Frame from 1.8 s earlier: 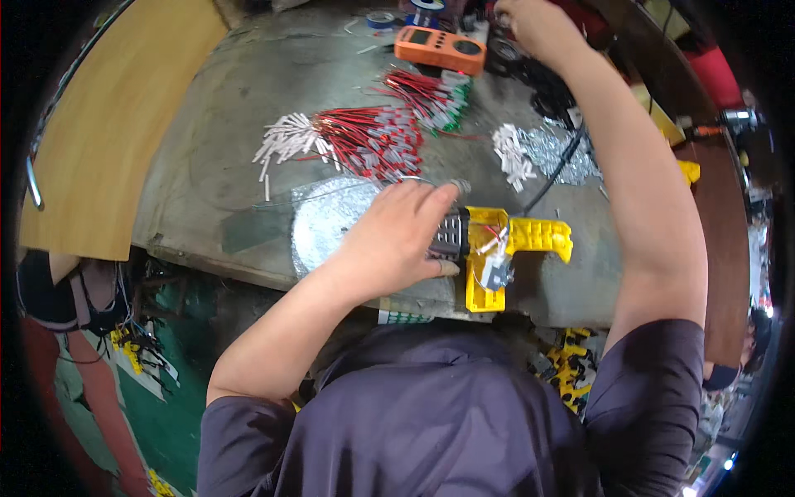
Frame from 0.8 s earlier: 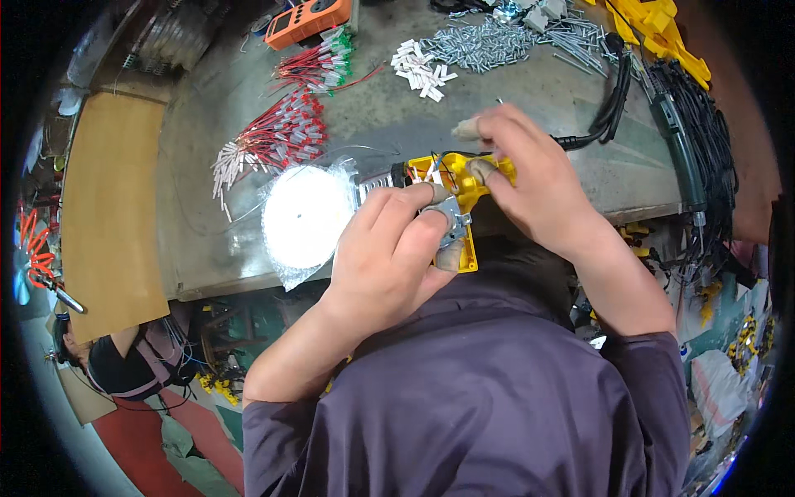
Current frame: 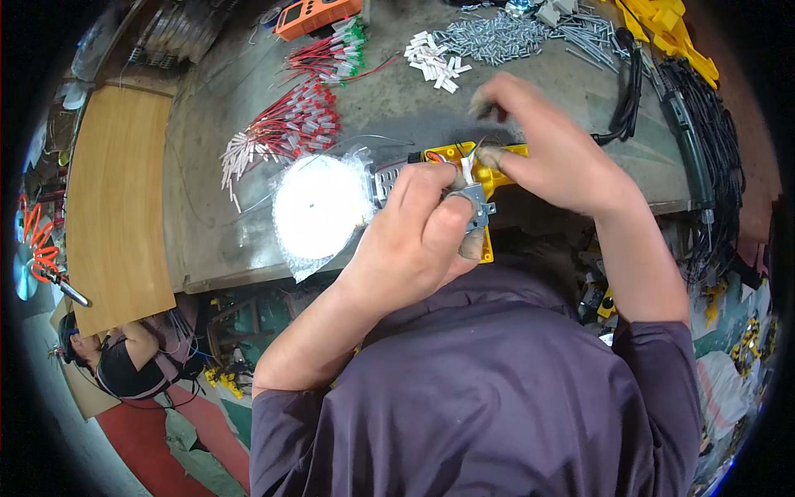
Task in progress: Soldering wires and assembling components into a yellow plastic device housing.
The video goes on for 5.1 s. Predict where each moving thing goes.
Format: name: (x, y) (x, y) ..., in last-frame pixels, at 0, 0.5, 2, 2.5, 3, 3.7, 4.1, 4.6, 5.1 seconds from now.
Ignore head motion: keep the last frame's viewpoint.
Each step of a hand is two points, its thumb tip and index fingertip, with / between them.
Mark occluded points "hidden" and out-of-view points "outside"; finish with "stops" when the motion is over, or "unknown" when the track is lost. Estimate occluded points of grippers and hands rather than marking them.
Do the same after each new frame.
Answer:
yellow tool body with round heating plate: (391, 180) (401, 176) (404, 177) (408, 175) (402, 171) (405, 173) (403, 184) stops
black power cord: (627, 109) (627, 109) (607, 113) (621, 133) (618, 122) (620, 112) (617, 94) (615, 119) (615, 119)
small metal thermostat: (472, 209) hidden hidden hidden (463, 231) (467, 235) hidden hidden hidden
left hand: (468, 241)/(461, 207) (452, 254)/(483, 219) (466, 255)/(475, 251) (453, 260)/(480, 259) (457, 257)/(476, 247) (465, 256)/(485, 244) (463, 266)/(480, 235) (456, 261)/(477, 237) (450, 263)/(471, 236)
right hand: (495, 150)/(480, 118) (498, 159)/(491, 126) (588, 134)/(574, 103) (605, 162)/(595, 133) (597, 175)/(590, 158) (519, 167)/(509, 158) (493, 171)/(503, 161) (483, 184)/(450, 161) (481, 196)/(452, 170)

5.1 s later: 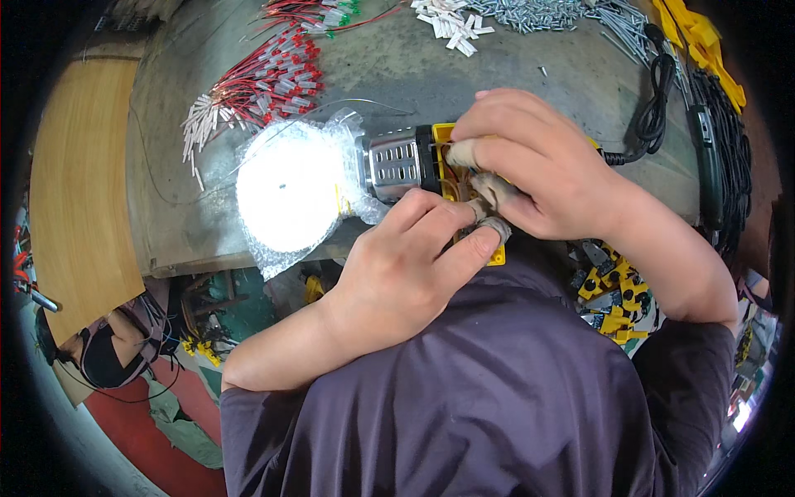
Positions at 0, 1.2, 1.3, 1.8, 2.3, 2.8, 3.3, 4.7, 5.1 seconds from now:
yellow tool body with round heating plate: (407, 163) (401, 168) (388, 168) (388, 177) (406, 160) stops
small metal thermostat: hidden hidden (464, 237) (460, 237) (488, 223) (490, 236) (491, 234) hidden hidden
yellow plastic housing cover: hidden hidden hidden outside hidden (741, 143) (712, 131) (531, 158) (515, 157)
left hand: (451, 260)/(482, 237) (448, 268)/(463, 247) (447, 265)/(458, 240) (441, 275)/(458, 237) (466, 259)/(487, 230) (460, 261)/(480, 231) (465, 261)/(484, 229) (465, 252)/(502, 209) (470, 257)/(501, 201)
right hand: (495, 186)/(467, 154) (489, 189)/(464, 170) (566, 41)/(550, 13) outside unknown

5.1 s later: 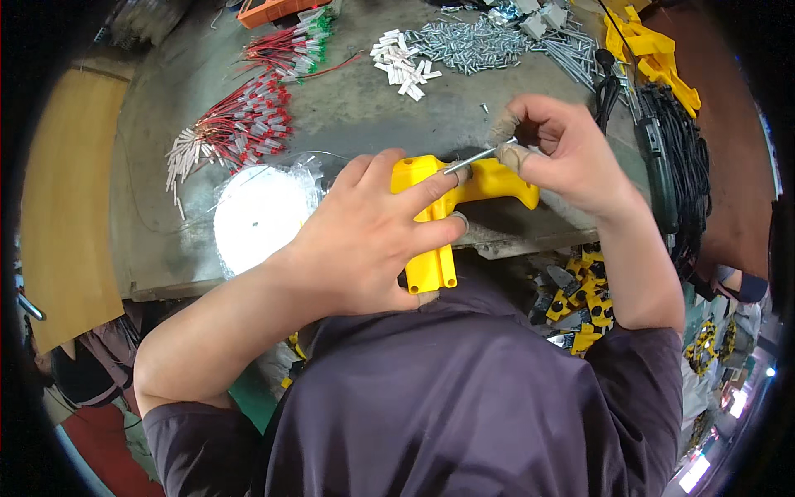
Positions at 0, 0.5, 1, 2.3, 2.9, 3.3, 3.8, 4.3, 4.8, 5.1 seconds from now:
long metal screw: (472, 159) (464, 164) hidden (456, 204) stops
handful of small screws: hidden hidden hidden hidden hidden hidden hidden (502, 71) (482, 69) (455, 99)
right hand: (508, 152)/(502, 137) (497, 162)/(501, 154) (483, 94)/(480, 76) (523, 70)/(521, 51) (501, 74)/(487, 43) (499, 79)/(478, 54) (492, 117)/(480, 93) (506, 77)/(493, 49) (493, 68)/(463, 40) (464, 110)/(437, 90)

